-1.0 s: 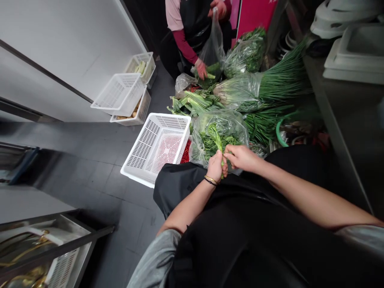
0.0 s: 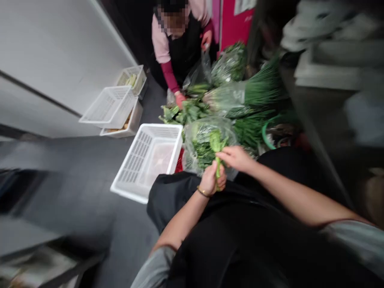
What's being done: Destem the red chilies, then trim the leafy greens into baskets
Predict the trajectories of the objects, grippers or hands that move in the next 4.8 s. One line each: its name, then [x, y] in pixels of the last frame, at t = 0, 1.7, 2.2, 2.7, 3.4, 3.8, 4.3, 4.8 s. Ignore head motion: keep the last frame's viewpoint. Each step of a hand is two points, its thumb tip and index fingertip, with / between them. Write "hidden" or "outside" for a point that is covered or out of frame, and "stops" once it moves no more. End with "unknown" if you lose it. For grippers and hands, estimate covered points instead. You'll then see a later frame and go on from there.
broccolini stalk: [217, 154] [189, 157] [189, 155] [189, 154] [200, 157] [206, 145] [199, 143] [203, 147]
small white plastic basket: hidden hidden hidden outside [273, 123] [275, 120] [276, 123] [264, 124]
left hand: [213, 163]/[219, 176] [190, 153]/[198, 164] [191, 153]/[198, 161] [187, 153]/[199, 163] [201, 156]/[208, 162] [204, 146]/[208, 150] [199, 144]/[203, 148] [201, 148]/[207, 152]

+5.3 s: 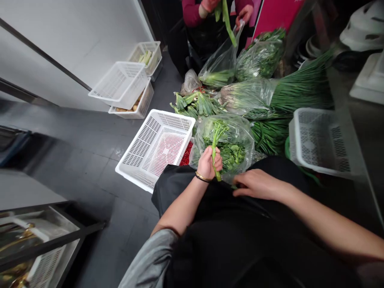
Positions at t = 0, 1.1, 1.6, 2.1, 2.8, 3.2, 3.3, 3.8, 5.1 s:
broccolini stalk: [215, 147] [223, 157] [224, 157] [227, 163] [227, 153] [223, 162] [218, 162] [223, 164] [167, 150]
left hand: [213, 146]/[218, 152] [223, 151]/[228, 159] [224, 154]/[230, 164] [224, 149]/[225, 164] [232, 157]/[230, 162] [222, 150]/[228, 163] [214, 147]/[221, 163] [222, 151]/[227, 167] [230, 161]/[223, 156]
right hand: [231, 182]/[236, 180] [224, 143]/[229, 147] [231, 150]/[234, 151] [230, 160]/[227, 160] [230, 151]/[234, 155] [260, 140]/[264, 147] [288, 135]/[290, 141] [222, 151]/[229, 158] [232, 144]/[231, 136]

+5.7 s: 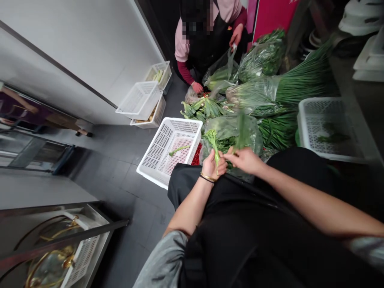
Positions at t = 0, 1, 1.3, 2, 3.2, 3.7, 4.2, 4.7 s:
broccolini stalk: [215, 147] [233, 151] [220, 149] [222, 154] [233, 168] [226, 164] [182, 147] [179, 155]
left hand: [214, 148]/[221, 157] [238, 161]/[235, 167] [220, 151]/[227, 163] [219, 155]/[225, 164] [235, 163]/[241, 177] [227, 161]/[231, 175] [187, 148]/[188, 152] [210, 149]/[210, 147]
right hand: [224, 157]/[227, 161] [235, 153]/[244, 165] unknown

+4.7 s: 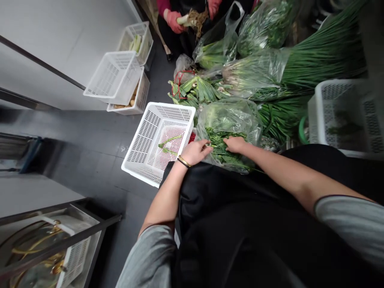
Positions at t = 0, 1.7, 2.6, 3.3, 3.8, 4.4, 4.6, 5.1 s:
broccolini stalk: hidden hidden [233, 152] [247, 154] [251, 180] [254, 189] [221, 165] [166, 153]
right hand: [228, 149]/[228, 145] [247, 143]/[248, 140] [237, 149]/[239, 152] [251, 145]/[253, 150] [254, 165]/[264, 175] [258, 173]/[261, 175] [268, 181]/[266, 181] [228, 150]/[230, 142]

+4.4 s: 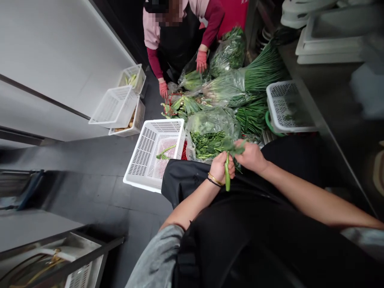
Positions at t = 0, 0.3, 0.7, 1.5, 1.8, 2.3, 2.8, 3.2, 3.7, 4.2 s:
broccolini stalk: [227, 166] [202, 153] [160, 156] hidden hidden hidden hidden hidden hidden hidden
bunch of broccolini stalks: hidden hidden hidden hidden [201, 144] [201, 145] [201, 146] [210, 154] [213, 152] [211, 150]
left hand: [225, 149]/[229, 158] [200, 142]/[203, 149] [162, 149]/[161, 149] [215, 153]/[209, 133] [211, 144]/[209, 145] unknown
right hand: [227, 152]/[231, 155] [245, 164]/[245, 165] [214, 148]/[215, 141] [229, 129]/[227, 130] [206, 122]/[204, 120] [204, 133]/[205, 133] [211, 152]/[218, 155] [217, 137]/[222, 147] [221, 139]/[227, 149] unknown

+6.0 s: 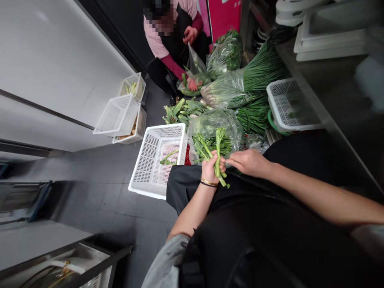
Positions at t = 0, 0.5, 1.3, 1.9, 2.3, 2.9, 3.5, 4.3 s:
bunch of broccolini stalks: [214, 157] [219, 158] [219, 158] [165, 152] [161, 153] [221, 154] [219, 157] [223, 160]
left hand: [219, 155]/[219, 153] [225, 156]/[223, 154] [220, 159]/[223, 153] [173, 150]/[171, 150] [169, 152]/[170, 152] [224, 151]/[224, 155] [220, 153]/[225, 156] [229, 156]/[232, 159]
right hand: [229, 161]/[235, 164] [221, 148]/[228, 152] [226, 146]/[232, 148] [281, 109]/[289, 115] [232, 135]/[235, 130] [231, 157]/[236, 162] [239, 175]/[247, 172] [234, 153]/[237, 149]

